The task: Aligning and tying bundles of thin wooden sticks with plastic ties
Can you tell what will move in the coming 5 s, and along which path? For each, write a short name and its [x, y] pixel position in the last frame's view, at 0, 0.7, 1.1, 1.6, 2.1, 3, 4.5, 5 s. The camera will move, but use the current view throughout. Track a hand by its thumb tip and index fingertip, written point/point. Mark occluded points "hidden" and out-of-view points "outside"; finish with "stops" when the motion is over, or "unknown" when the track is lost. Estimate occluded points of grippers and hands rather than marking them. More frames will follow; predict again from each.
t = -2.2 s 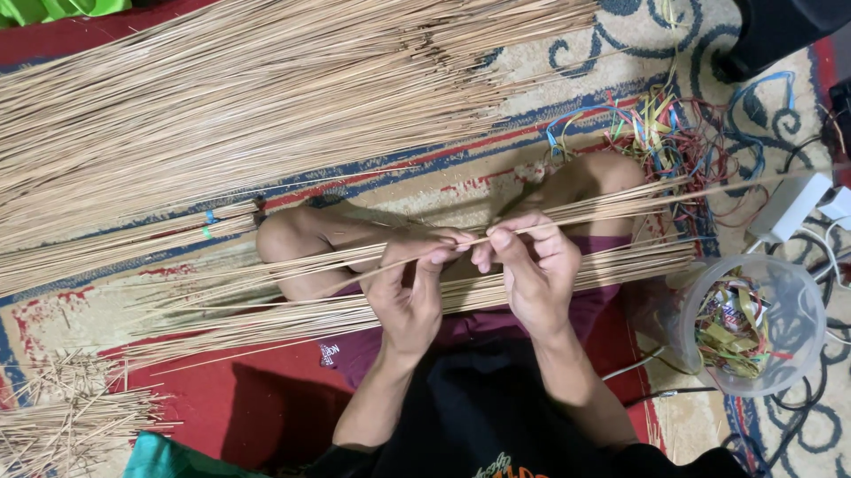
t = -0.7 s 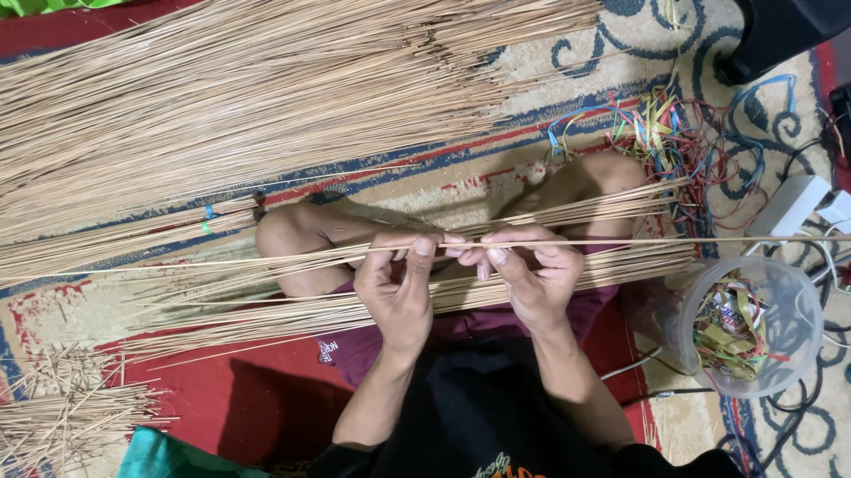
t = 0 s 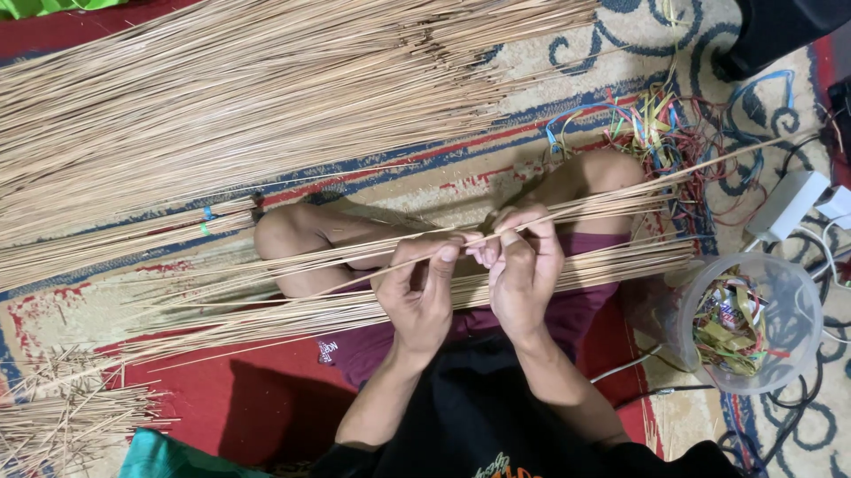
single thin wooden stick: [465, 243] [479, 252] [453, 238] [453, 233] [457, 237] [438, 231] [449, 229] [455, 236]
left hand: [453, 242]/[458, 245] [462, 252]/[470, 257] [433, 234]/[440, 237] [432, 227]/[439, 233] [439, 245]/[445, 245] [399, 233]/[406, 235] [428, 240]/[434, 238] [442, 249]/[449, 246]
right hand: [507, 229]/[500, 232] [530, 219]/[503, 243] [484, 233]/[474, 231] [484, 226]/[476, 219] [479, 235]/[472, 238] [476, 223]/[461, 217] [487, 216]/[482, 217] [500, 217]/[495, 215]

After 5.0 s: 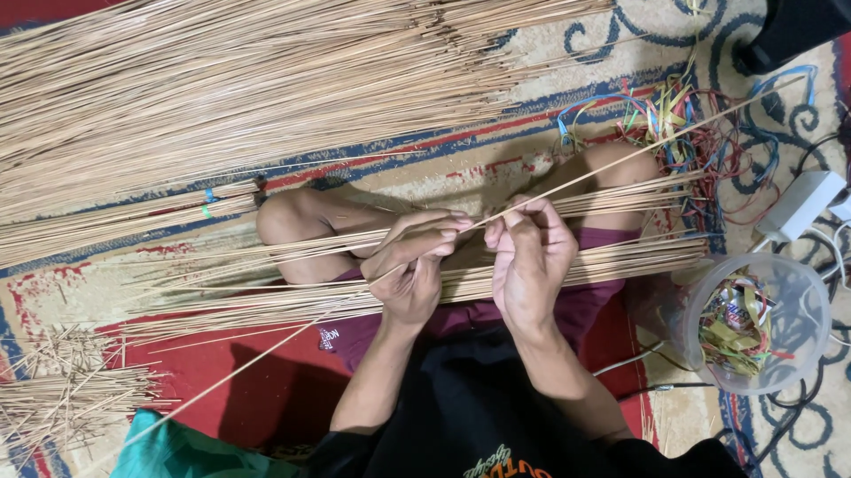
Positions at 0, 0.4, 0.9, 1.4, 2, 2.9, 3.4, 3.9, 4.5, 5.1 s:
single thin wooden stick: [465, 230] [458, 222] [449, 221] [453, 221] [464, 240] [465, 235] [447, 224] [443, 226] [439, 223] [448, 230]
left hand: [452, 243]/[460, 240] [436, 230]/[445, 230] [420, 219]/[426, 222] [431, 219]/[437, 220] [453, 234]/[461, 243] [460, 242]/[462, 244] [405, 238]/[417, 240] [412, 221]/[419, 226] [396, 222]/[403, 226] [417, 228]/[422, 233]
right hand: [512, 211]/[506, 208] [523, 221]/[513, 225] [481, 231]/[493, 194] [484, 213]/[480, 211] [531, 208]/[499, 235] [499, 219]/[493, 224] [525, 216]/[526, 227] [472, 224]/[473, 212] [473, 234]/[471, 205] [492, 221]/[487, 217]

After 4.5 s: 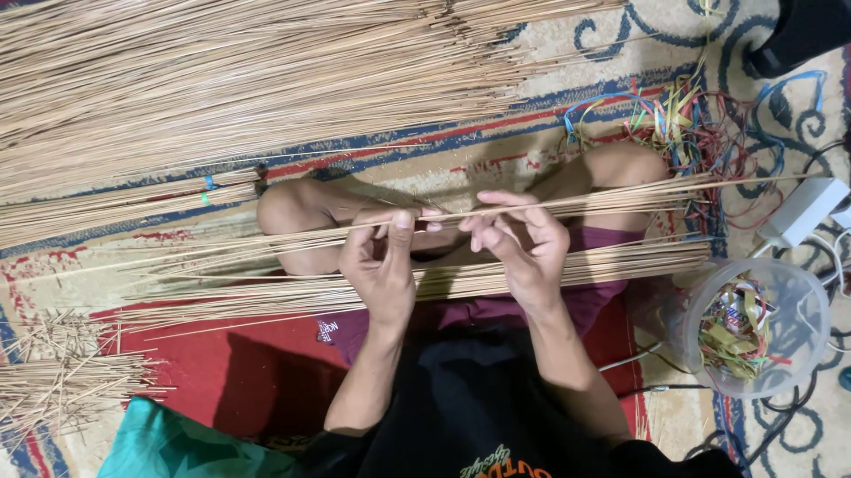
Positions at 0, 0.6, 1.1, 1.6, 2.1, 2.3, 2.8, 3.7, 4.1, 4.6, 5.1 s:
single thin wooden stick: [445, 216] [454, 224] [452, 219] [460, 233] [454, 238] [445, 231] [428, 222] [405, 211] [366, 219] [361, 216] [348, 218]
left hand: [402, 214]/[409, 219] [423, 221]/[428, 226] [417, 220]/[423, 224] [443, 246]/[447, 246] [436, 251]/[442, 248] [411, 243]/[420, 239] [443, 224]/[422, 217] [419, 202]/[391, 200] [379, 209]/[397, 205] [394, 207]/[424, 207] [375, 208]/[398, 205]
right hand: [480, 229]/[479, 199] [499, 216]/[494, 212] [492, 224]/[485, 214] [494, 226]/[492, 230] [499, 234]/[502, 241] [516, 229]/[515, 236] [474, 214]/[469, 214] [505, 204]/[493, 194] [512, 197]/[504, 187] [540, 197]/[519, 194] [572, 180]/[572, 180]

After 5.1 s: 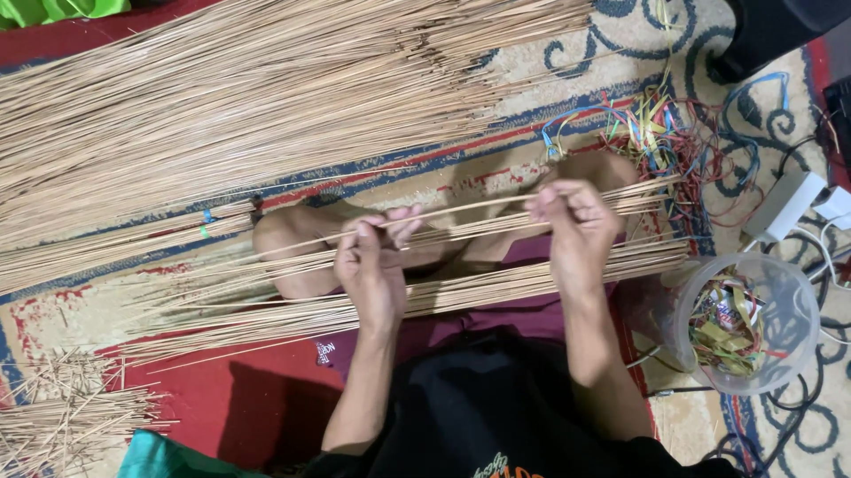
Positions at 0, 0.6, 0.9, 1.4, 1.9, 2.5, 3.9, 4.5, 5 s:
single thin wooden stick: [332, 238] [417, 236] hidden hidden hidden hidden hidden hidden hidden
small bunch of thin wooden sticks: [425, 238] [425, 238] [425, 238] [426, 242] [424, 250] [397, 274] hidden hidden hidden
bundle of thin wooden sticks: [425, 297] [425, 297] [425, 297] [425, 297] [425, 297] [425, 297] [403, 268] [408, 273] [410, 273]
left hand: [357, 227]/[379, 223] [270, 260]/[289, 290] [367, 252]/[338, 233] [462, 246]/[461, 235] [486, 249]/[483, 241] [442, 276]/[430, 272] [480, 269]/[470, 251] [497, 265]/[477, 237] [492, 262]/[487, 232]
right hand: [542, 190]/[543, 190] [680, 181]/[690, 174] [663, 186]/[685, 169] [664, 193]/[645, 202] [655, 195]/[614, 187] [630, 220]/[646, 235] [567, 251]/[577, 230] [701, 193]/[604, 177] [635, 219]/[622, 222]

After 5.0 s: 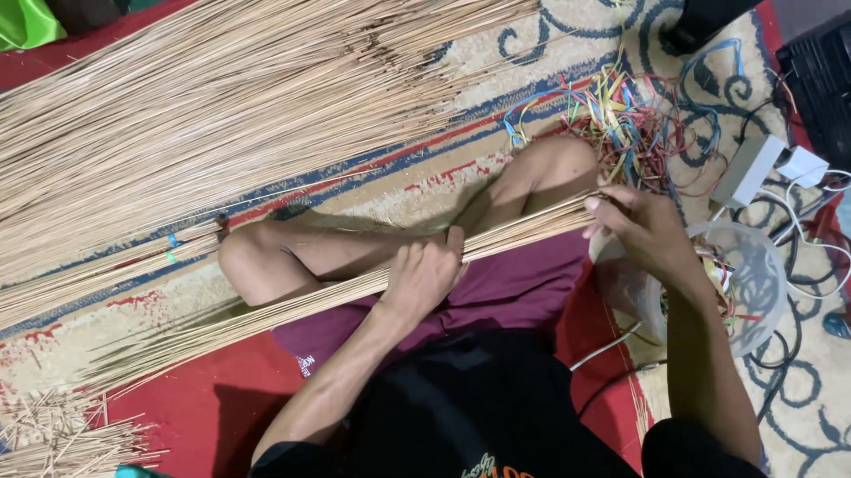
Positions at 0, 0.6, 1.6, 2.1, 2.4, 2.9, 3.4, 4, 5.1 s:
bundle of thin wooden sticks: [366, 283] [369, 289] [329, 269] [351, 275] [346, 263] [338, 265] [384, 232] [317, 288] [341, 258]
left hand: [460, 260]/[451, 230] [465, 249]/[474, 233] [350, 278]/[343, 285] [417, 268]/[404, 264] [305, 288]/[290, 286] [432, 240]/[427, 247] [257, 273]/[246, 261] [407, 239]/[426, 213] [426, 251]/[416, 226]
right hand: [589, 204]/[580, 208] [605, 167]/[551, 176] [552, 227]/[575, 217] [529, 227]/[533, 214] [530, 229]/[535, 215] [502, 225]/[507, 192] [552, 196]/[573, 181] [485, 231]/[477, 204] [527, 208]/[530, 186]

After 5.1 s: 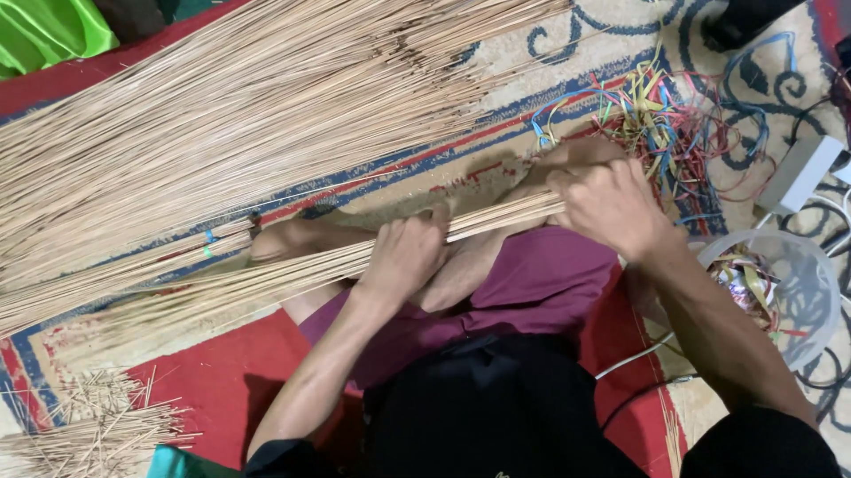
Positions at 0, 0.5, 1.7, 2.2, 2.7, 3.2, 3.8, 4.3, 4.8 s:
bundle of thin wooden sticks: [366, 256] [355, 265] [350, 261] [352, 269] [345, 263] [360, 277] [365, 266] [376, 245] [378, 249]
left hand: [450, 251]/[441, 226] [475, 227]/[464, 240] [532, 233]/[524, 237] [507, 241]/[494, 245] [486, 246]/[478, 245] [498, 270]/[474, 279] [532, 253]/[498, 261] [526, 232]/[495, 241] [513, 246]/[505, 242]
right hand: [555, 208]/[559, 186] [770, 104]/[676, 35] [556, 225]/[600, 197] [565, 215]/[569, 200] [678, 148]/[571, 106] [781, 167]/[674, 118] [632, 222]/[680, 206] [616, 194]/[629, 193] [727, 169]/[615, 114]

